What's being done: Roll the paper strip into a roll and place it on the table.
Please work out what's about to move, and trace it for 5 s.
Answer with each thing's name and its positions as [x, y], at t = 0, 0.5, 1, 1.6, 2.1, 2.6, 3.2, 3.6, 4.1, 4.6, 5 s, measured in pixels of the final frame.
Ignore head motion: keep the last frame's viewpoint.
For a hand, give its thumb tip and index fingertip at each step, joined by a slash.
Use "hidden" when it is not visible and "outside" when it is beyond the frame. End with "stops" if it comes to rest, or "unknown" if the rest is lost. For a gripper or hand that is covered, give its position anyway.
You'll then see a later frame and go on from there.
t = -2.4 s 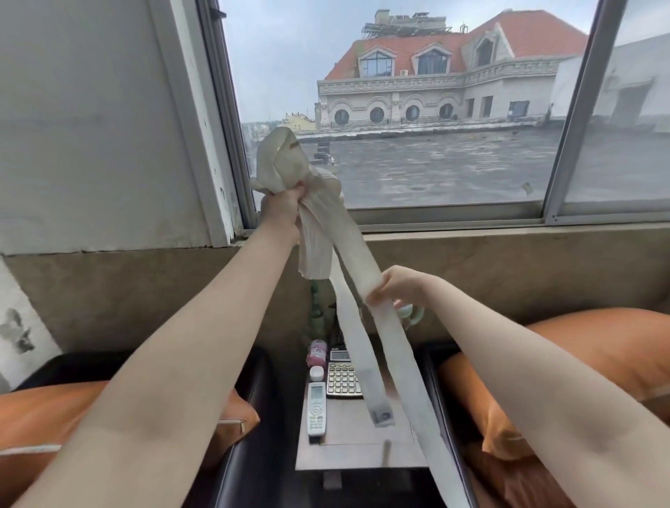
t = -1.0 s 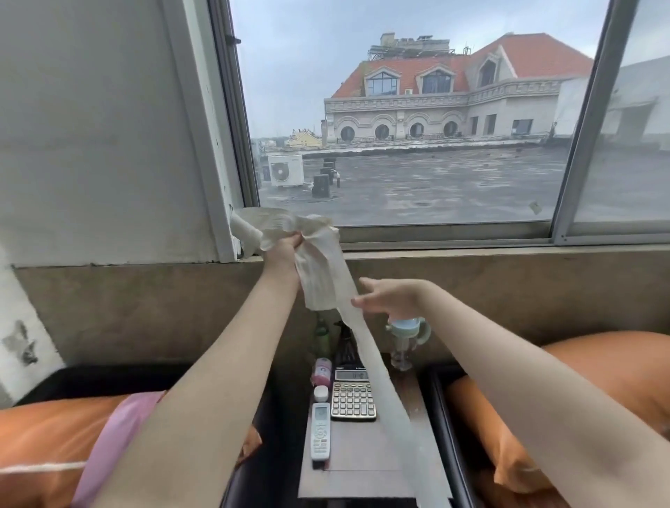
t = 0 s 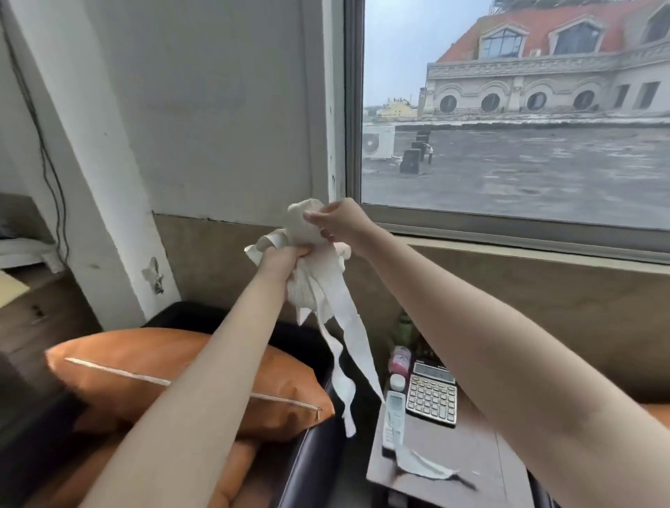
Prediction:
long white paper strip: [317, 267] [238, 254] [224, 260] [222, 301] [236, 304] [261, 300] [257, 310] [242, 302] [231, 288] [243, 284] [235, 285]
left hand: [314, 249]/[309, 247] [235, 238]/[231, 240] [204, 242]/[191, 250] [209, 259]/[218, 257] [228, 273]/[238, 265] [264, 308]/[271, 308] [251, 292]/[262, 293] [237, 294]/[249, 288] [226, 285]/[237, 275] [240, 288]/[253, 278] [242, 291]/[246, 277]
right hand: [305, 215]/[314, 228] [264, 271]/[262, 271] [240, 241]/[240, 242] [237, 319]/[234, 319] [237, 294]/[243, 290] [260, 270]/[250, 273] [244, 293]/[244, 298] [260, 315]/[241, 288] [242, 295]/[233, 299] [245, 293]/[245, 296] [240, 299]/[244, 297]

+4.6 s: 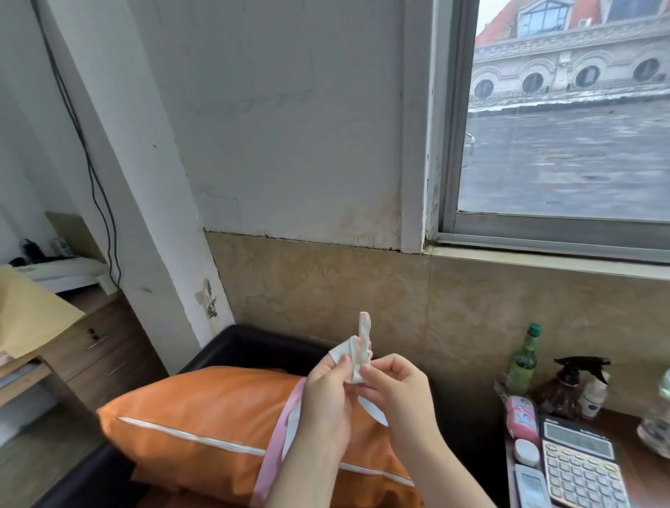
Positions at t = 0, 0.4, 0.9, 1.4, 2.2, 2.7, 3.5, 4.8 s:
long white paper strip: [354, 354] [343, 356] [352, 364] [368, 375] [351, 373] [354, 373] [367, 379] [378, 381]
left hand: [349, 358]/[368, 344] [354, 365]/[358, 343] [356, 375]/[371, 350] [356, 365]/[389, 358] [349, 372]/[361, 353] [355, 371]/[370, 358] [356, 376]/[380, 360] [366, 365]/[394, 366]
right hand: [360, 370]/[362, 377] [353, 379]/[363, 379] [364, 375]/[352, 366] [372, 378]/[376, 370] [378, 390]/[367, 380] [375, 386]/[370, 384] [375, 382]/[360, 365] [380, 380]/[392, 377]

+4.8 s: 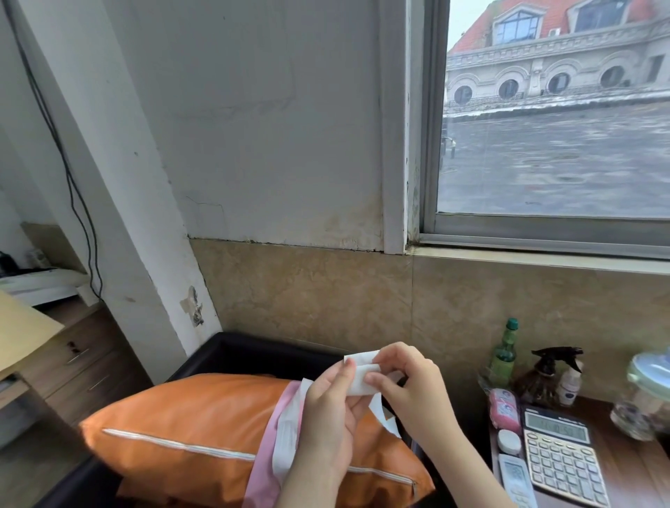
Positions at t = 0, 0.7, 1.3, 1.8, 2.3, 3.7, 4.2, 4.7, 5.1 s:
long white paper strip: [362, 375] [363, 379] [349, 382] [364, 382] [351, 381] [347, 371] [351, 366] [343, 366] [342, 362]
left hand: [350, 361]/[377, 360] [355, 385]/[373, 362] [342, 378]/[356, 367] [357, 385]/[377, 367] [351, 379]/[373, 367] [340, 368]/[355, 363] [338, 362]/[363, 355] [335, 357]/[351, 349] [333, 366]/[347, 344]
right hand: [364, 374]/[374, 370] [377, 376]/[366, 373] [368, 394]/[357, 372] [383, 380]/[376, 369] [367, 396]/[351, 377] [367, 368]/[355, 363] [363, 370]/[357, 364] [358, 385]/[335, 358] [352, 364]/[347, 361]

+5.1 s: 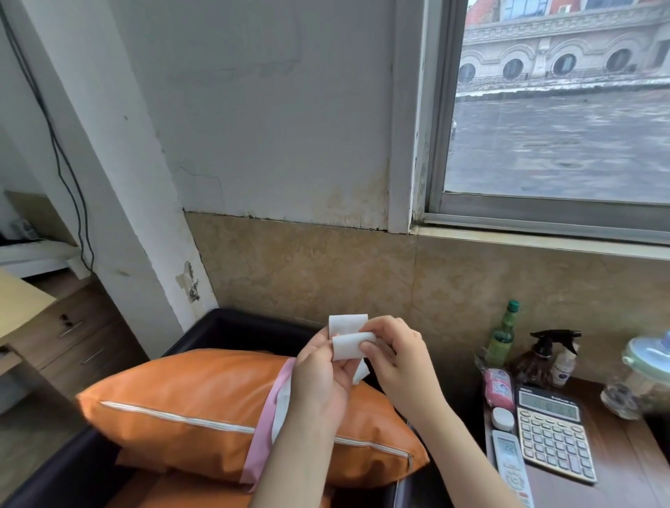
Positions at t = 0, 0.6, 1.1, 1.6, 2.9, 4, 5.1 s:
long white paper strip: [351, 339] [348, 335] [363, 345] [358, 353] [364, 353] [351, 337] [346, 349]
left hand: [341, 343]/[356, 322] [338, 329]/[352, 321] [343, 328]/[371, 329] [349, 344]/[365, 336] [347, 335]/[376, 340] [323, 281]/[346, 291] [336, 346]/[356, 338]
right hand: [362, 341]/[357, 339] [356, 356]/[351, 325] [369, 340]/[367, 334] [369, 361]/[358, 333] [374, 346]/[390, 368] [371, 371]/[364, 361] [353, 355]/[351, 344]

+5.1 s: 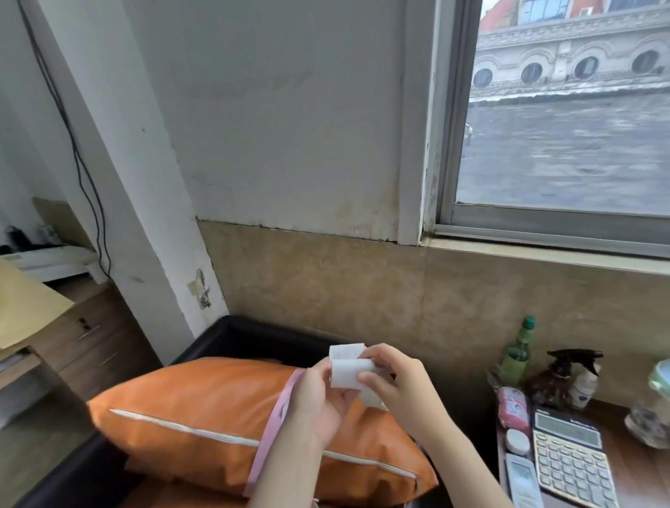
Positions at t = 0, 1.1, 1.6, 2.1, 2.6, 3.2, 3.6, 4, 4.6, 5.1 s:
long white paper strip: [350, 369] [345, 365] [345, 373] [348, 375] [352, 385] [348, 379] [336, 374] [348, 337] [352, 318] [367, 322]
left hand: [340, 365]/[361, 357] [341, 357]/[355, 349] [329, 359]/[354, 362] [338, 366]/[355, 363] [348, 370]/[366, 366] [336, 364]/[356, 363] [323, 367]/[343, 360] [334, 327]/[359, 326] [340, 314]/[360, 308] [359, 314]/[371, 312]
right hand: [357, 375]/[354, 364] [351, 360]/[359, 351] [351, 380]/[347, 386] [359, 379]/[354, 362] [365, 386]/[351, 362] [358, 372]/[370, 364] [347, 384]/[337, 364] [351, 336]/[358, 325] [362, 313]/[357, 319] [372, 310]/[376, 305]

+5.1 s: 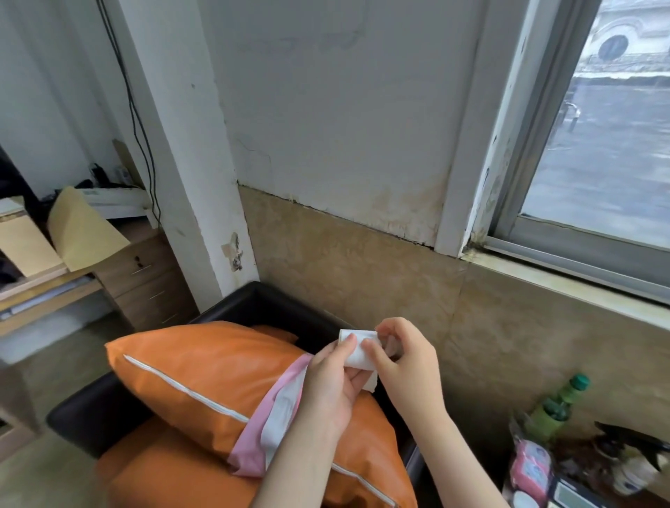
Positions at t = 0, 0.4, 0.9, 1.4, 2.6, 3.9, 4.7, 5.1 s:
long white paper strip: [359, 350] [353, 348] [339, 316] [302, 287] [288, 293] [294, 288] [277, 269] [270, 272]
left hand: [352, 338]/[368, 337] [342, 338]/[364, 338] [330, 313]/[351, 309] [296, 278]/[308, 278] [278, 283]/[295, 284] [293, 275]/[302, 272] [269, 253]/[288, 256] [261, 259]/[277, 261]
right hand: [367, 338]/[373, 334] [364, 359]/[353, 335] [344, 319]/[340, 316] [304, 305]/[295, 276] [295, 286]/[298, 301] [314, 286]/[308, 281] [281, 260]/[279, 255] [277, 278]/[268, 260]

